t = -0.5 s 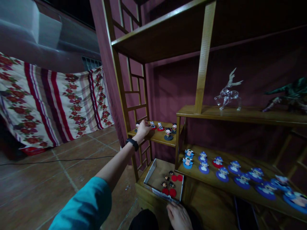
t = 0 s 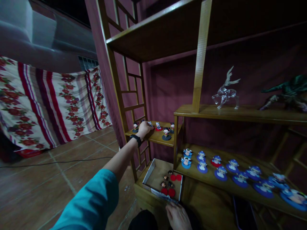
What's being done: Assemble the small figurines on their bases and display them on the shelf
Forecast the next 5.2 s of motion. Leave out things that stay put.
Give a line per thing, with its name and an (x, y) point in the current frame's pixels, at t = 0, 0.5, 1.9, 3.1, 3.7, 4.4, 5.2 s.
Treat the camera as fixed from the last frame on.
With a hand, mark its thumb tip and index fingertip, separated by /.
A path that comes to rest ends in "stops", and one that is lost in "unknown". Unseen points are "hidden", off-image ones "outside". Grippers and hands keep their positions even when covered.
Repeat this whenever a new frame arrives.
right hand: (171, 209)/(167, 213) (171, 209)/(167, 213) (171, 210)/(168, 214) (171, 212)/(167, 214) (168, 212)/(165, 215) (168, 176)/(165, 176) (164, 184)/(162, 182)

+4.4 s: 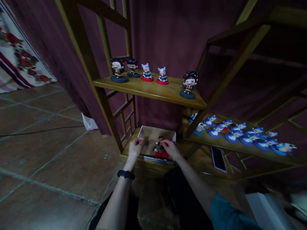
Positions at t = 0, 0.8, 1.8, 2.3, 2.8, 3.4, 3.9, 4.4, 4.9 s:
small black-haired figurine: (156, 150) (156, 149) hidden hidden (157, 144) (158, 142) stops
round red base: (157, 155) (157, 155) hidden hidden (152, 144) stops
right hand: (163, 144)/(160, 144) (156, 151)/(154, 149) (162, 138)/(164, 134) (162, 138)/(164, 136) (159, 141)/(160, 140) stops

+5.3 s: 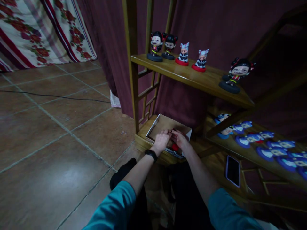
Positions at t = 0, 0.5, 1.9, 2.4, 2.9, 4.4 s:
left hand: (170, 138)/(172, 136) (172, 141)/(173, 139) (171, 143)/(172, 143) (164, 137)/(164, 133) (162, 136)/(161, 133) (163, 138)/(165, 139)

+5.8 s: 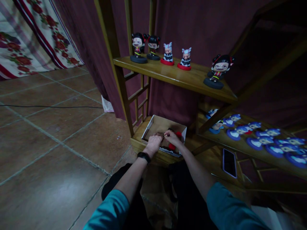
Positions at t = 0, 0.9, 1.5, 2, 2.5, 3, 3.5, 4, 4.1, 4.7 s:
left hand: (160, 141)/(162, 142) (157, 135)/(157, 133) (160, 135)/(159, 134) stops

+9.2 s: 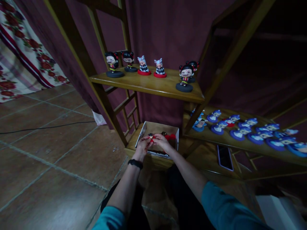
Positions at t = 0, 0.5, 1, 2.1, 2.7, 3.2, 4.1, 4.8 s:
small black-haired figurine: (151, 137) (152, 147) (155, 165) (155, 163) (154, 162) (155, 163) (157, 161) (158, 161)
round red base: (151, 141) (152, 153) (156, 171) (157, 169) (155, 167) (154, 169) (156, 167) (158, 166)
left hand: (151, 139)/(149, 137) (152, 150)/(150, 148) (160, 169)/(155, 162) (159, 171)/(157, 164) (158, 170)/(155, 164) (162, 171)/(156, 163) (160, 170)/(152, 163) (158, 170)/(154, 162)
right hand: (153, 140)/(153, 136) (154, 149)/(155, 147) (158, 169)/(157, 161) (158, 169)/(157, 162) (158, 167)/(157, 161) (159, 170)/(157, 163) (160, 167)/(159, 162) (161, 165)/(159, 160)

